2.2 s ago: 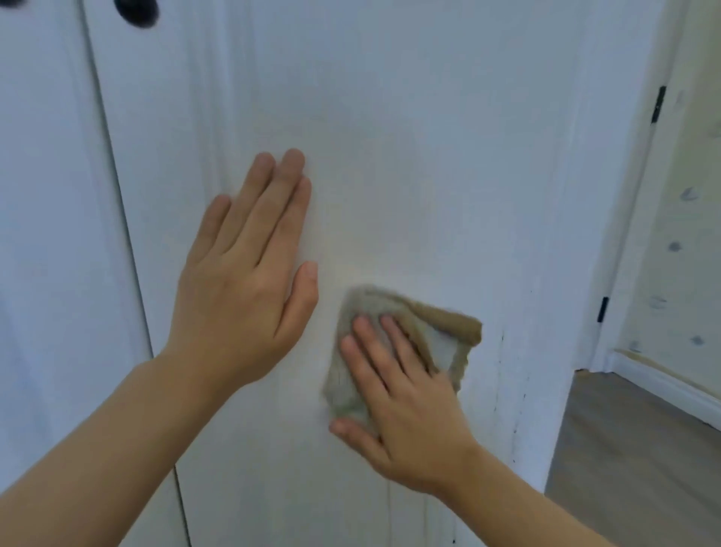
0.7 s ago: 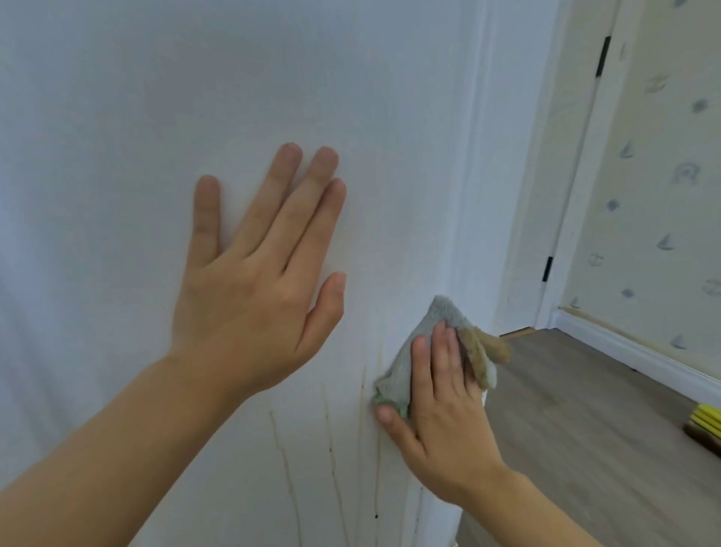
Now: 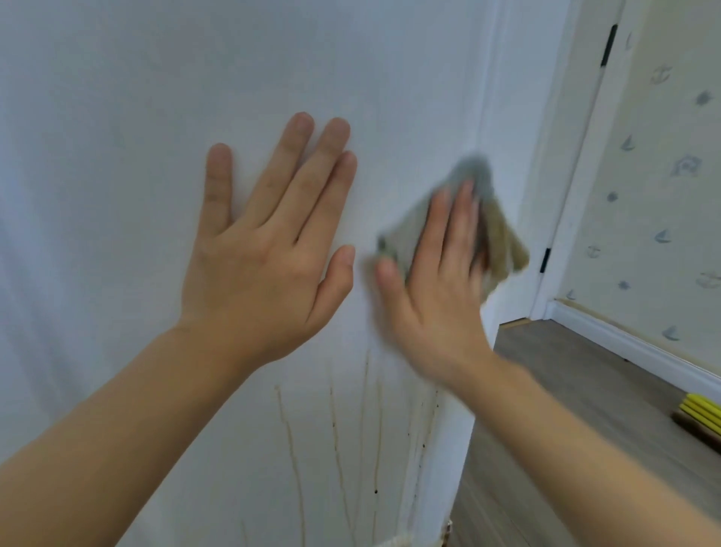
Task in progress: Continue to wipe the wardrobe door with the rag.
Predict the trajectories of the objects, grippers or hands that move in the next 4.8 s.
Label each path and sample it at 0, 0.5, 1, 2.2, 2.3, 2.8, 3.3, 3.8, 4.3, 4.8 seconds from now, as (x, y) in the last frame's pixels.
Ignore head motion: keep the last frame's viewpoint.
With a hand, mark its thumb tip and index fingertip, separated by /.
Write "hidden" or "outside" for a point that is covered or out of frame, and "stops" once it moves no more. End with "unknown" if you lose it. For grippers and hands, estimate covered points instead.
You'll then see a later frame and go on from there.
gray-green rag with brown stains: (456, 231) (438, 330) (425, 422) (447, 420) (450, 394) (446, 424) (427, 528) outside outside (441, 430)
left hand: (343, 229)/(332, 144) (340, 231)/(332, 146) (347, 232)/(335, 151) (400, 446)/(403, 381) (399, 445)/(405, 380) (407, 461)/(415, 396) (414, 479)/(414, 413) (416, 496)/(415, 433) (418, 500)/(414, 436) (405, 421)/(400, 349)
right hand: (383, 255)/(448, 180) (378, 362)/(430, 291) (373, 451)/(419, 391) (388, 452)/(423, 402) (389, 423)/(432, 375) (382, 456)/(421, 410) outside/(400, 505) outside/(405, 528) outside/(401, 533) (384, 460)/(422, 399)

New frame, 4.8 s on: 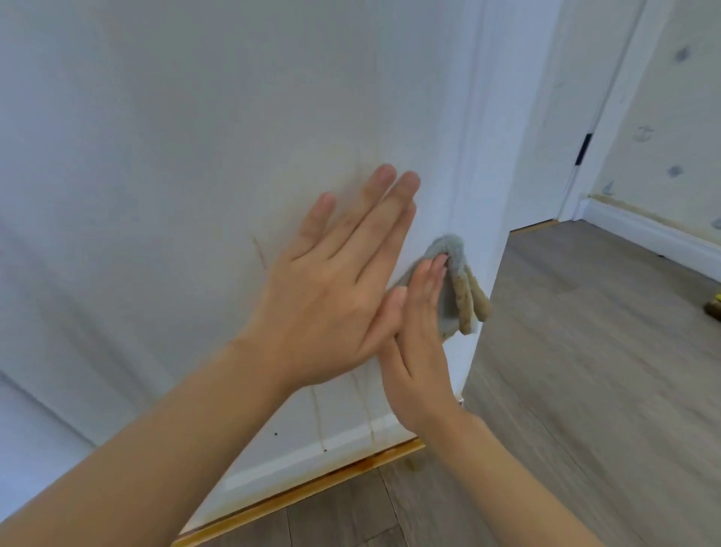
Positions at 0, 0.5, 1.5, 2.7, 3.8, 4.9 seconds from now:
gray-green rag with brown stains: (448, 284) (246, 301) (298, 188) (321, 241) (338, 376) (312, 433)
left hand: (403, 262)/(398, 184) (149, 90)/outside (221, 163)/(221, 176) (194, 149)/(209, 65) (219, 288)/(200, 203) (197, 335)/(197, 263)
right hand: (382, 314)/(427, 257) (180, 350)/(133, 287) (335, 101)/(375, 109) (302, 258)/(320, 207) (342, 397)/(314, 368) (323, 470)/(282, 433)

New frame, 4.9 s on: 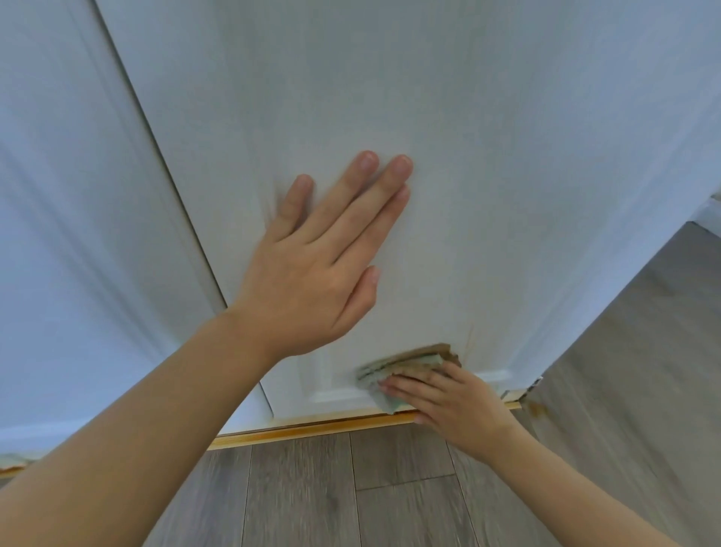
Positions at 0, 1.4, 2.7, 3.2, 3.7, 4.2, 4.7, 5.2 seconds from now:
gray-green rag with brown stains: (408, 374) (496, 369) (465, 388) (434, 396) (485, 392) (503, 385) (574, 309) (530, 169)
left hand: (374, 247)/(398, 171) (410, 300)/(432, 240) (426, 368)/(466, 328) (426, 365)/(458, 327) (419, 363)/(457, 328) (422, 369)/(462, 329) (405, 298)/(441, 246) (321, 82)/outside
right hand: (412, 411)/(383, 368) (493, 396)/(481, 363) (480, 429)/(447, 400) (437, 435)/(415, 407) (480, 422)/(471, 387) (505, 405)/(501, 383) (540, 340)/(561, 289) (451, 239)/(482, 152)

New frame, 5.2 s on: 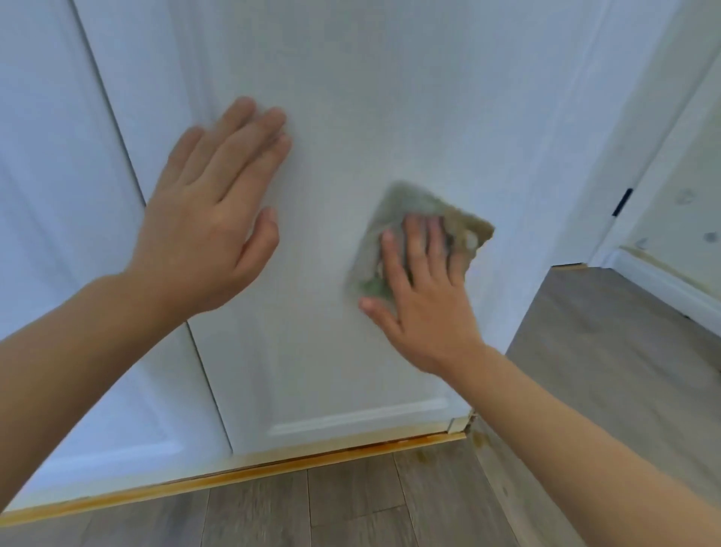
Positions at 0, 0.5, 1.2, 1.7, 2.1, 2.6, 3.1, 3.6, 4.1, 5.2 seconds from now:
gray-green rag with brown stains: (417, 239) outside outside (394, 106) (412, 324) (469, 336) (447, 403) (313, 423) (266, 300) outside
left hand: (266, 193)/(275, 130) (172, 107)/(173, 18) outside (287, 186)/(294, 103) (334, 213)/(341, 142) (394, 318)/(421, 271) (383, 352)/(416, 315) (334, 341)/(370, 306) (244, 190)/(276, 123) outside
right hand: (366, 287)/(387, 226) (292, 30)/outside (189, 7)/outside (350, 164)/(369, 84) (403, 346)/(392, 313) (439, 355)/(472, 324) (449, 392)/(462, 400) (336, 405)/(306, 404) (302, 271)/(255, 277) outside

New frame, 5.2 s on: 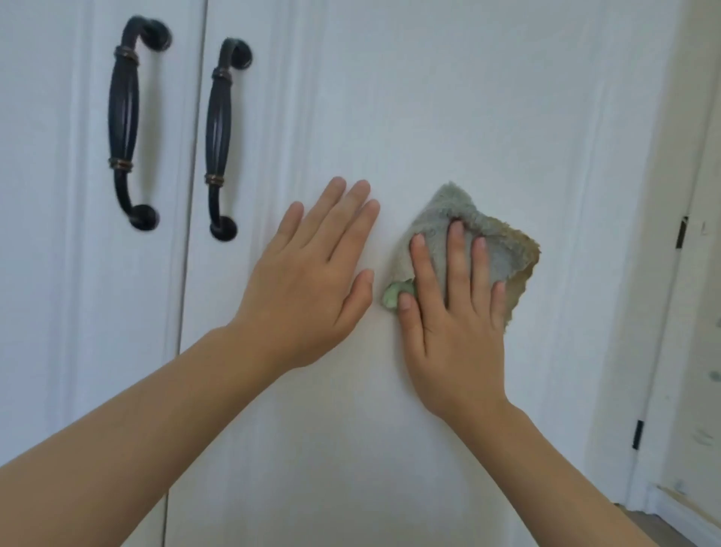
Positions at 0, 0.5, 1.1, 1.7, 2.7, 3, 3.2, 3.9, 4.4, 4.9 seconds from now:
gray-green rag with brown stains: (464, 254) (483, 9) outside outside outside outside outside outside outside outside
left hand: (365, 260)/(365, 197) outside outside outside outside outside outside outside outside outside
right hand: (410, 290)/(428, 231) (406, 69)/outside outside outside outside outside outside outside outside outside

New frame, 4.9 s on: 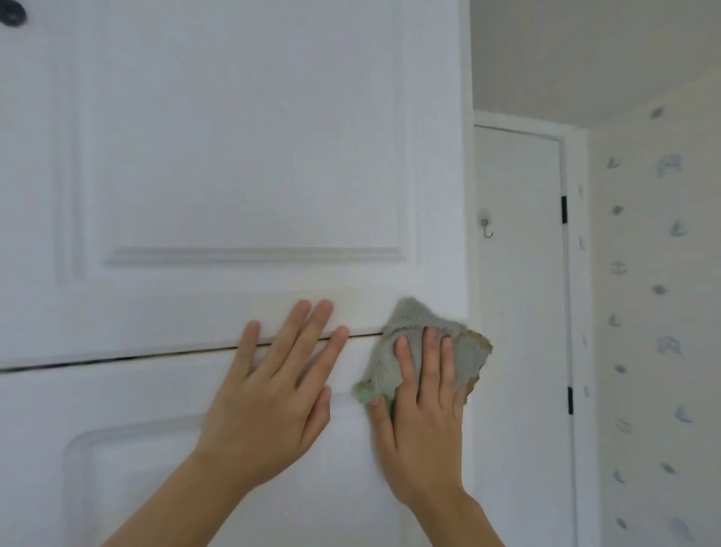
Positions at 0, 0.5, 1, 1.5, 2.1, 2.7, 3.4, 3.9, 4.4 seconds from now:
gray-green rag with brown stains: (424, 355) (417, 444) (411, 506) outside outside outside outside outside outside
left hand: (323, 377)/(332, 321) (318, 377)/(331, 322) (307, 420)/(323, 359) (100, 504)/(94, 425) outside outside outside outside outside
right hand: (381, 381)/(409, 326) (371, 480)/(395, 418) (367, 541)/(391, 470) outside outside outside outside outside outside

